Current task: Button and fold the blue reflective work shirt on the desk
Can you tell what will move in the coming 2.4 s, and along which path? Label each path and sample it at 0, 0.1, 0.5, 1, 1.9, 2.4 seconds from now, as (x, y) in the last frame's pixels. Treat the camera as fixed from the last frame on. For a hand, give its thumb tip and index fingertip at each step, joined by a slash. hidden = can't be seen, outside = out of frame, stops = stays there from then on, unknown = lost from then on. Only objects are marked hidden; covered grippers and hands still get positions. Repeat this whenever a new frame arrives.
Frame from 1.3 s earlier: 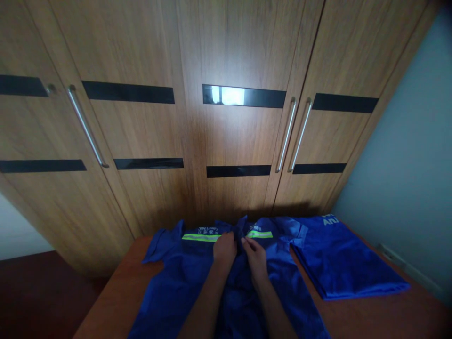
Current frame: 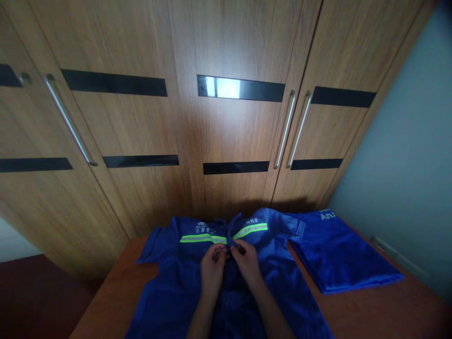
left hand: (227, 248)/(226, 249) (227, 249)/(227, 248) (225, 251)/(229, 247) (225, 250)/(226, 249) (230, 255)/(231, 255) (227, 253)/(225, 239)
right hand: (231, 246)/(228, 245) (232, 246)/(228, 245) (229, 257)/(227, 245) (229, 252)/(225, 249) (236, 245)/(236, 251) (236, 244)/(234, 234)

